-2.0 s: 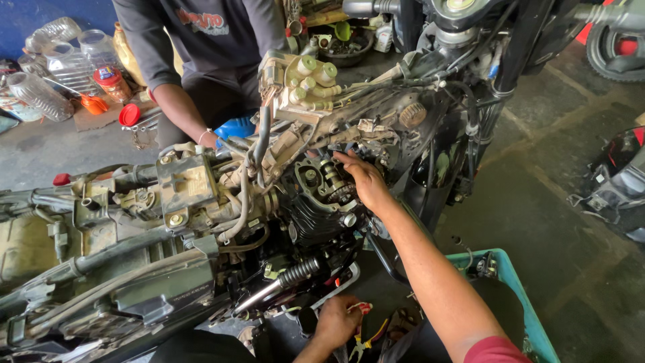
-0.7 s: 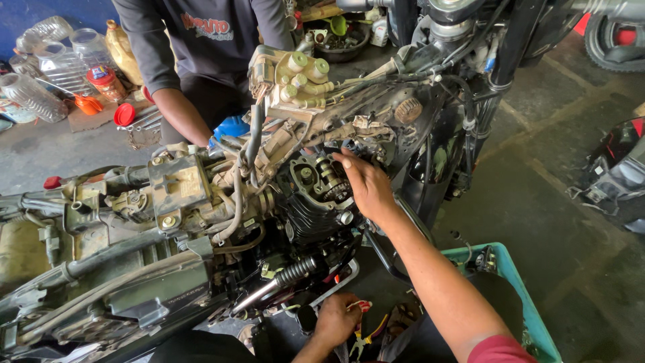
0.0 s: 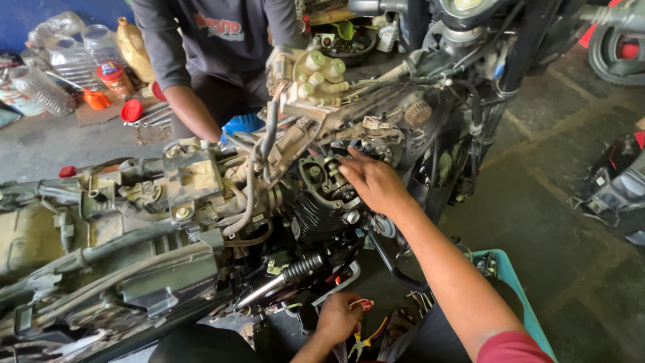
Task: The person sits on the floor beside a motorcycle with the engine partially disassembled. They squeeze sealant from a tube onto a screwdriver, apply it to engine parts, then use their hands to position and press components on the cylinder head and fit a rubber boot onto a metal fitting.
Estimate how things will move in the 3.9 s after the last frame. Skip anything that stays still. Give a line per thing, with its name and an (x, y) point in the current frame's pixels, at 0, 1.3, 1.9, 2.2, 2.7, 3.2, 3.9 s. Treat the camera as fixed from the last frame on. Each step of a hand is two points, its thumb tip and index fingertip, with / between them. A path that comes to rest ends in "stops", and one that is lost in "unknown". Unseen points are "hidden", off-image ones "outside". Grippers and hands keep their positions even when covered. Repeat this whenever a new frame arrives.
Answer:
red and white sealant tube: (362, 304) (366, 301) (367, 305) (366, 302) (365, 301) (362, 311) (349, 310)
left hand: (360, 307)/(364, 307) (363, 305)/(365, 299) (366, 307)/(368, 304) (364, 306)/(366, 301) (363, 305)/(364, 299) (363, 312)/(365, 314) (351, 312)/(350, 309)
right hand: (345, 167)/(342, 160) (323, 149)/(325, 147) (335, 155)/(325, 152) (329, 156)/(321, 153) (332, 151)/(325, 147) (389, 228)/(385, 200) (362, 225)/(367, 187)

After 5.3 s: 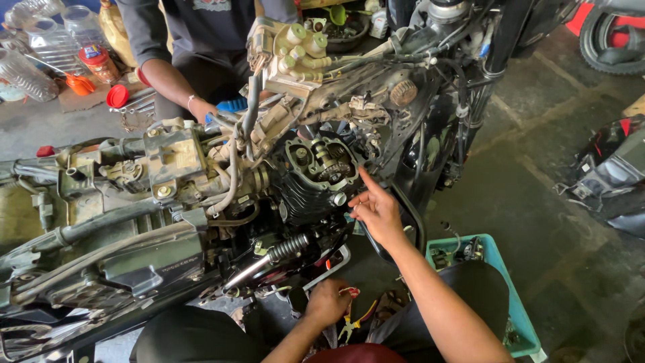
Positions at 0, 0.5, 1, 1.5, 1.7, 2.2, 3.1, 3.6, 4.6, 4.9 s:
red and white sealant tube: (350, 290) (352, 291) (353, 292) (352, 291) (352, 293) (352, 291) (354, 263) (366, 258) (369, 250) (370, 247)
left hand: (351, 293)/(351, 294) (353, 294)/(353, 291) (353, 294)/(353, 290) (353, 293)/(353, 290) (353, 294)/(354, 292) (351, 292)/(352, 290) (352, 275)/(355, 255) (354, 274)/(357, 271) (361, 261)/(361, 261) (359, 264)/(359, 264)
right hand: (357, 207)/(361, 170) (361, 207)/(360, 169) (357, 206)/(358, 172) (359, 207)/(354, 180) (368, 189)/(366, 159) (371, 188)/(360, 161) (360, 263)/(360, 233) (363, 269)/(360, 226) (369, 257)/(370, 217) (366, 255)/(361, 223)

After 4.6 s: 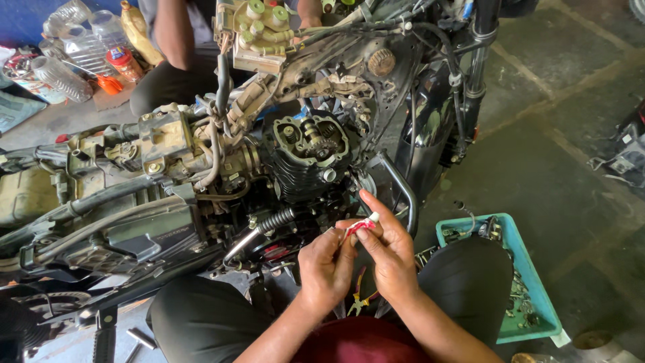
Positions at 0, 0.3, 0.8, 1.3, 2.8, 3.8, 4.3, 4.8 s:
red and white sealant tube: (361, 225) (361, 221) (363, 227) (361, 235) (361, 234) (357, 239) (348, 243) (331, 262)
left hand: (352, 235)/(352, 235) (350, 237)/(349, 237) (347, 235)/(345, 227) (348, 241)/(347, 238) (346, 237)/(345, 241) (344, 238)/(344, 248) (337, 235)/(339, 252) (321, 267)/(324, 256)
right hand: (360, 231)/(364, 193) (358, 229)/(355, 199) (364, 230)/(358, 212) (360, 235)/(357, 235) (354, 236)/(351, 231) (353, 242)/(347, 234) (352, 250)/(347, 241) (379, 215)/(366, 179)

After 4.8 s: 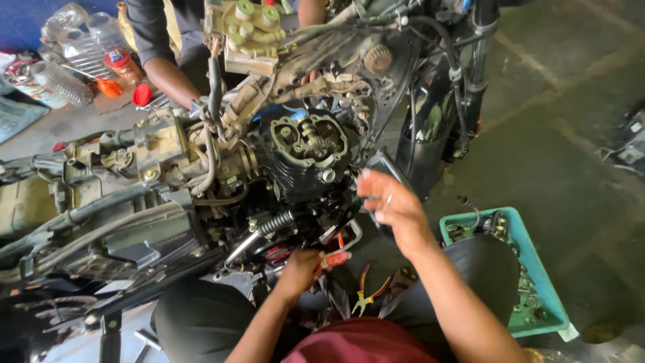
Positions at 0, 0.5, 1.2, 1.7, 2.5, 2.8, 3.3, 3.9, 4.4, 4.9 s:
red and white sealant tube: (334, 260) (358, 263) (364, 263) (368, 263) (370, 266) stops
left hand: (324, 266)/(326, 255) (350, 255)/(347, 260) (354, 256)/(353, 259) (357, 257)/(355, 258) (359, 261)/(355, 265) (359, 259)/(356, 259) (360, 261)/(356, 265) (359, 259)/(355, 260) stops
right hand: (381, 214)/(367, 177) (365, 158)/(356, 130) (367, 156)/(356, 132) (369, 148)/(357, 126) (370, 156)/(360, 134) (366, 157)/(353, 131) (371, 162)/(361, 136) (373, 167)/(362, 141) stops

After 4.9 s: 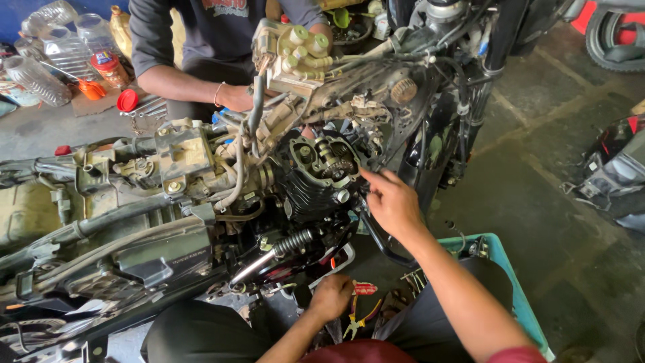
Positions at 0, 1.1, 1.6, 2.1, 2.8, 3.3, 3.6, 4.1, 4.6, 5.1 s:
red and white sealant tube: (364, 288) (360, 293) (360, 295) (360, 297) (359, 295) (361, 297) (360, 298) (362, 298) (359, 304) (359, 303)
left hand: (354, 282)/(350, 281) (351, 288)/(348, 289) (351, 290)/(347, 290) (352, 291)/(348, 293) (352, 289)/(349, 294) (352, 290)/(348, 294) (351, 292)/(346, 293) (353, 293)/(349, 294) (350, 297)/(346, 297) (350, 297)/(344, 299)
right hand: (374, 191)/(363, 166) (359, 217)/(356, 179) (356, 219)/(356, 178) (337, 210)/(327, 179) (343, 204)/(333, 176) (348, 223)/(350, 185) (327, 228)/(348, 182) (334, 227)/(351, 183) (349, 227)/(359, 193) (343, 225)/(343, 192)

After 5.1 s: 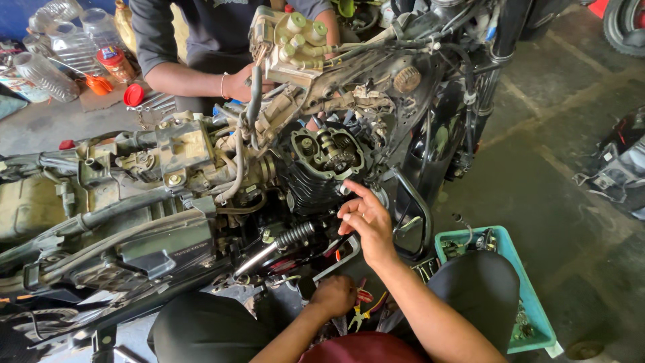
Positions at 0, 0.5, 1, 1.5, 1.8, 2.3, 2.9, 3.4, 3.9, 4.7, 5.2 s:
red and white sealant tube: (364, 295) (363, 295) (349, 290) (340, 287) (340, 287) (340, 287) (340, 287) (340, 287) (340, 287) (340, 287) hidden
dirty grey-brown rag: (339, 326) (339, 326) (339, 326) (328, 310) (325, 314) (352, 310) (431, 317) (340, 315) (409, 339) (410, 328) (313, 321)
left hand: (355, 290)/(349, 292) (354, 290)/(349, 289) (344, 292)/(343, 289) (330, 346)/(326, 334) (329, 350)/(328, 337) (342, 308)/(334, 307) (376, 320)/(372, 289) (306, 257)/(325, 249) (364, 272)/(379, 273) (402, 334)/(401, 317) (334, 266)/(343, 254)
right hand: (346, 217)/(347, 184) (329, 233)/(336, 185) (377, 270)/(384, 228) (410, 303)/(413, 262) (412, 318)/(413, 278) (381, 302)/(381, 280) (425, 261)/(403, 258) outside/(350, 328) (374, 308)/(375, 280) (412, 261)/(397, 268) (367, 329)/(358, 295)

